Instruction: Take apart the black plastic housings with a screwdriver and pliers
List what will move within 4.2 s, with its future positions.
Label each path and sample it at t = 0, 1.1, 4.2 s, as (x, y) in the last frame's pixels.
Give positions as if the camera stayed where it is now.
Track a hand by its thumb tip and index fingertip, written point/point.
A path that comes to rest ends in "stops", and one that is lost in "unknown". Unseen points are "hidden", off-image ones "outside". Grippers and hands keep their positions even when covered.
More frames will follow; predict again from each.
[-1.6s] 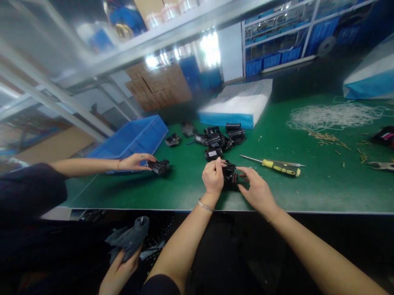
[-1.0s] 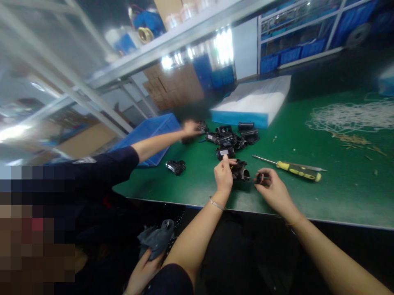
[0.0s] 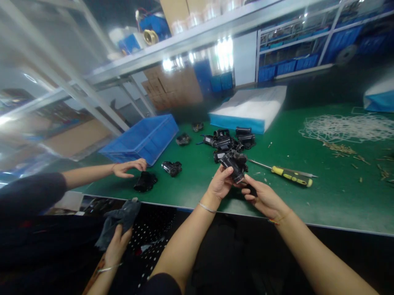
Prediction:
black plastic housing: (235, 166) (233, 164) (210, 151)
left hand: (233, 169)/(233, 164) (234, 169)/(234, 163) (223, 169)/(205, 154)
right hand: (245, 176)/(238, 180) (243, 178)/(250, 177) (296, 198)/(292, 194)

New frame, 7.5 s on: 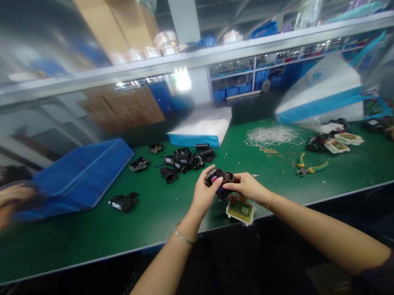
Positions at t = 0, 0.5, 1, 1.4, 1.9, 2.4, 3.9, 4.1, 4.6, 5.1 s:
black housing with blue part: (220, 182) (209, 185) (209, 190) (210, 189) (207, 190) (208, 192) (208, 196) stops
white cover with circuit board and wires: (241, 211) (242, 196) (235, 196) stops
yellow and green pliers: (306, 169) (306, 169) (306, 169) (306, 169) (303, 168) hidden (222, 212) (222, 211) stops
left hand: (221, 178)/(213, 165) (210, 184)/(211, 175) (210, 191)/(206, 179) (210, 190)/(211, 175) (212, 192)/(206, 178) (214, 200)/(208, 180) (210, 205)/(206, 185) stops
right hand: (224, 186)/(223, 184) (235, 188)/(230, 186) (278, 174)/(273, 164) (322, 172)/(314, 160) (307, 173)/(304, 160) unknown

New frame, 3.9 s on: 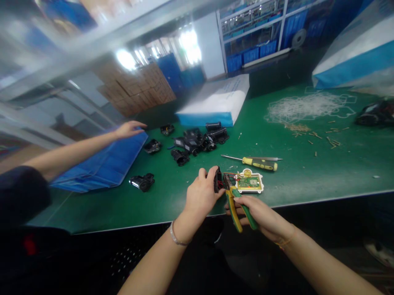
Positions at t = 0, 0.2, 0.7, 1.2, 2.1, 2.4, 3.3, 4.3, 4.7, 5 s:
black housing with blue part: (219, 180) (219, 181) (219, 181) (218, 180) (218, 180) (218, 180) (214, 179) (201, 178) (185, 172) (209, 176)
white cover with circuit board and wires: (249, 182) (249, 182) (249, 182) (249, 182) (249, 182) (249, 182) (249, 182) (266, 184) (270, 185) (267, 187)
yellow and green pliers: (234, 199) (233, 198) (233, 195) (235, 195) (236, 195) (236, 195) (306, 157) (314, 165) stops
left hand: (221, 190)/(216, 169) (221, 190)/(216, 169) (220, 191)/(216, 169) (220, 192)/(216, 169) (221, 191)/(216, 169) (221, 191)/(216, 169) (220, 189)/(211, 163) (208, 184)/(200, 174) (194, 177)/(184, 168) (215, 185)/(208, 172)
right hand: (235, 199)/(228, 199) (233, 197)/(227, 199) (234, 194)/(229, 195) (235, 194)/(232, 197) (235, 190)/(232, 198) (234, 189)/(230, 196) (297, 166)/(309, 154) (255, 191)/(272, 162) (265, 190)/(272, 164) (256, 197)/(252, 170)

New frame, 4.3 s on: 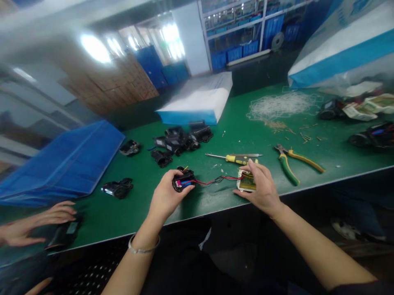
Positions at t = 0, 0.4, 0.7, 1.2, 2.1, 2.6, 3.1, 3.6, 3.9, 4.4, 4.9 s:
black housing with blue part: (183, 179) (166, 175) (191, 177) (202, 183) (202, 180) (199, 174) (194, 174) (201, 178) (200, 173) (205, 173) (215, 180)
white cover with circuit board and wires: (247, 181) (251, 182) (248, 184) (255, 183) (255, 183) (255, 183) (258, 181) (221, 188) (217, 195) (221, 200) (238, 190)
left hand: (192, 185)/(183, 175) (176, 179)/(164, 170) (198, 185)/(191, 173) (205, 192)/(205, 179) (204, 186)/(203, 180) (205, 182)/(198, 172) (202, 183)/(191, 172) (209, 186)/(201, 175) (206, 180)/(199, 176) (214, 184)/(200, 179) (224, 193)/(208, 187)
right hand: (238, 188)/(251, 160) (247, 187)/(252, 161) (238, 194)/(233, 168) (205, 188)/(207, 186) (204, 190)/(209, 197) (215, 178)/(215, 186) (214, 189)/(220, 193) (227, 161)/(225, 177) (216, 169)/(222, 194) (232, 169)/(242, 197) (253, 156)/(267, 179)

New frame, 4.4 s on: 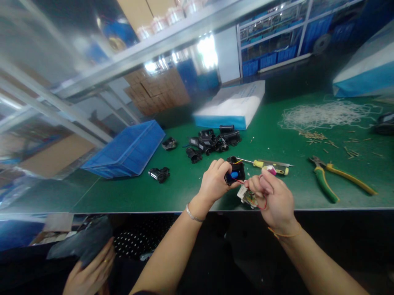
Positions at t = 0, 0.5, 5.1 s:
black housing with blue part: (235, 171) (244, 178) (197, 142)
white cover with circuit board and wires: (249, 197) (265, 191) hidden
left hand: (242, 182)/(229, 175) (252, 191)/(237, 183) (195, 137)/(197, 137)
right hand: (264, 169)/(271, 195) (286, 160)/(298, 184) unknown

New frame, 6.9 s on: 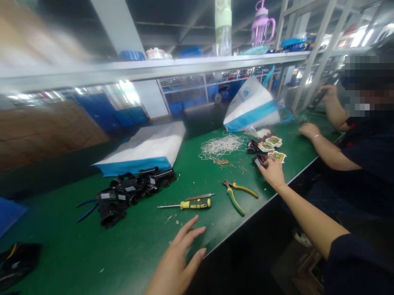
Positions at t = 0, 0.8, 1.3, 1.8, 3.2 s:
black housing with white label and blue part: (262, 161) (187, 219) (162, 244) (163, 247) (166, 253)
white cover with circuit board and wires: (277, 157) (206, 204) (198, 225) (203, 223) (203, 232)
left hand: (199, 249)/(205, 231) (183, 248)/(168, 213) (172, 257)/(161, 224) (164, 259)/(164, 229) (175, 266)/(177, 262)
right hand: (258, 166)/(263, 166) (195, 227)/(204, 228) (194, 241)/(187, 218) (197, 233)/(199, 205) (207, 233)/(205, 213)

